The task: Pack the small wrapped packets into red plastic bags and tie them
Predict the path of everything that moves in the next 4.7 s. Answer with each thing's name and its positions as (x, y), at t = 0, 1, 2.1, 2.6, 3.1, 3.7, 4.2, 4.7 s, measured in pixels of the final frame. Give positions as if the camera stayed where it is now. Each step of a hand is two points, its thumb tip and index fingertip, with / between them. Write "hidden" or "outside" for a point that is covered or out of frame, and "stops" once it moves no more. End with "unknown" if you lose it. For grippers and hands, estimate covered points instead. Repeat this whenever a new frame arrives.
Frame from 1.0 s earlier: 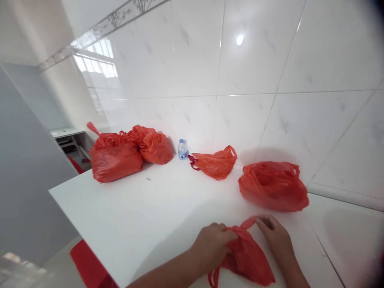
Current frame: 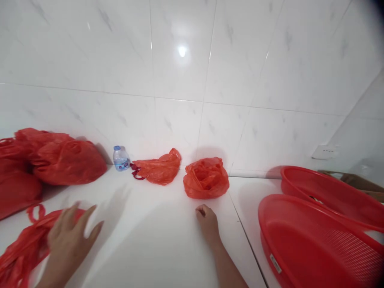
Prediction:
thin red plastic bag: hidden hidden (206, 186) (202, 195) (197, 207) (179, 226) (183, 224) (160, 231)
red bag stuffed with spare bags: (206, 178) (206, 176) (200, 178) (197, 172) (194, 176) stops
left hand: (111, 214)/(109, 203) (193, 162)/(193, 165) (199, 201)/(191, 179) (192, 187)/(191, 176) (203, 240)/(195, 211) (162, 216)/(166, 216) (146, 207)/(148, 201) (174, 244)/(180, 242)
right hand: (200, 211)/(197, 213) (208, 204)/(207, 191) (218, 193)/(217, 197) unknown

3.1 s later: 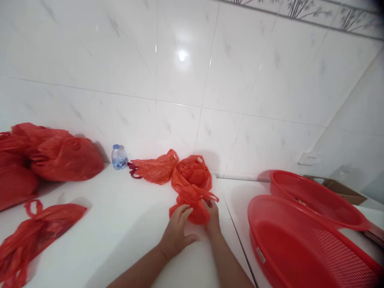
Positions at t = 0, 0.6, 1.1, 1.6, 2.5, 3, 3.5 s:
thin red plastic bag: (193, 205) (176, 221) (179, 220) (158, 226) (172, 232) (177, 230) (173, 236)
left hand: (198, 235)/(191, 208) (161, 210)/(164, 211) (147, 202)/(148, 198) (171, 236)/(177, 235) unknown

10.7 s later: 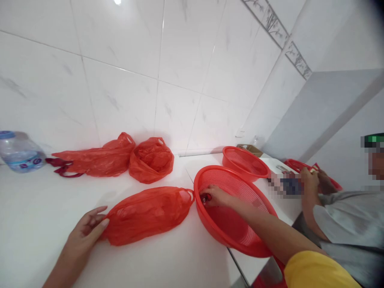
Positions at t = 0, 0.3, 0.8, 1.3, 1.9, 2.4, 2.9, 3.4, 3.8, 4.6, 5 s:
thin red plastic bag: (148, 215) (147, 215) (151, 215) (145, 218) (150, 211) (153, 211) (153, 210) (154, 211) (154, 210) (142, 212) (148, 210)
handful of small wrapped packets: hidden (207, 202) (218, 196) (158, 212) (154, 207) (148, 208) (148, 208) (148, 208) (148, 208) (148, 208) (155, 200)
few small red wrapped packets: hidden hidden (208, 211) (208, 211) (208, 211) (208, 211) (194, 217) (176, 226) (157, 236) (146, 210) (147, 210)
left hand: (108, 218)/(106, 208) (112, 219)/(107, 208) (113, 220)/(109, 210) (113, 221)/(109, 212) (114, 220)/(111, 212) (111, 218)/(108, 208) (114, 218)/(110, 209) (114, 221)/(112, 210) (117, 211)/(117, 213) (91, 215)/(95, 218) (95, 215)/(96, 215)

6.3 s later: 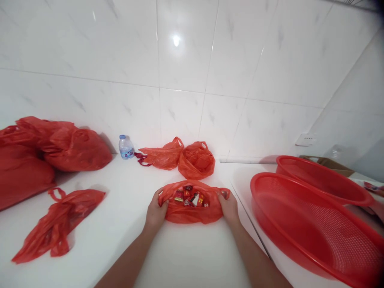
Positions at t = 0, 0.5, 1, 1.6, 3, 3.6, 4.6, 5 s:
thin red plastic bag: (192, 203) (193, 206) (193, 206) (196, 190) (189, 200) (189, 192) (191, 198) (190, 200)
left hand: (168, 199)/(165, 188) (171, 200)/(166, 192) (168, 201)/(167, 193) (163, 166)/(161, 162) (179, 191)/(181, 182) (176, 179)/(179, 177) (191, 186)/(183, 172) (182, 179)/(185, 176)
right hand: (218, 193)/(217, 193) (215, 202)/(217, 195) (219, 203)/(218, 198) (228, 168)/(227, 171) (199, 192)/(205, 172) (204, 176)/(203, 180) (190, 177)/(190, 182) (191, 179)/(189, 179)

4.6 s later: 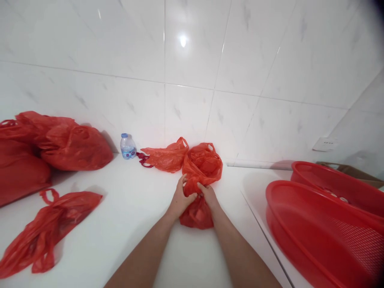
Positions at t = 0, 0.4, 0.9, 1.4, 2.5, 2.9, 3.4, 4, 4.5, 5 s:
thin red plastic bag: (197, 206) (196, 210) (196, 211) (196, 212) (196, 211) (198, 212) (195, 199) (201, 202) (114, 205) (85, 213)
left hand: (197, 193)/(188, 176) (187, 184)/(190, 180) (190, 185)/(193, 183) (191, 187)/(192, 189) (193, 188)/(194, 194) (193, 188)/(196, 189) (169, 182)/(173, 185) (197, 204)/(192, 188) (115, 203)/(109, 198) (155, 208)/(156, 194)
right hand: (196, 182)/(196, 187) (198, 185)/(195, 184) (196, 191)/(195, 185) (195, 194)/(194, 186) (200, 191)/(196, 189) (200, 192)/(196, 184) (224, 185)/(227, 183) (208, 190)/(206, 190) (211, 186)/(210, 190) (208, 187)/(206, 191)

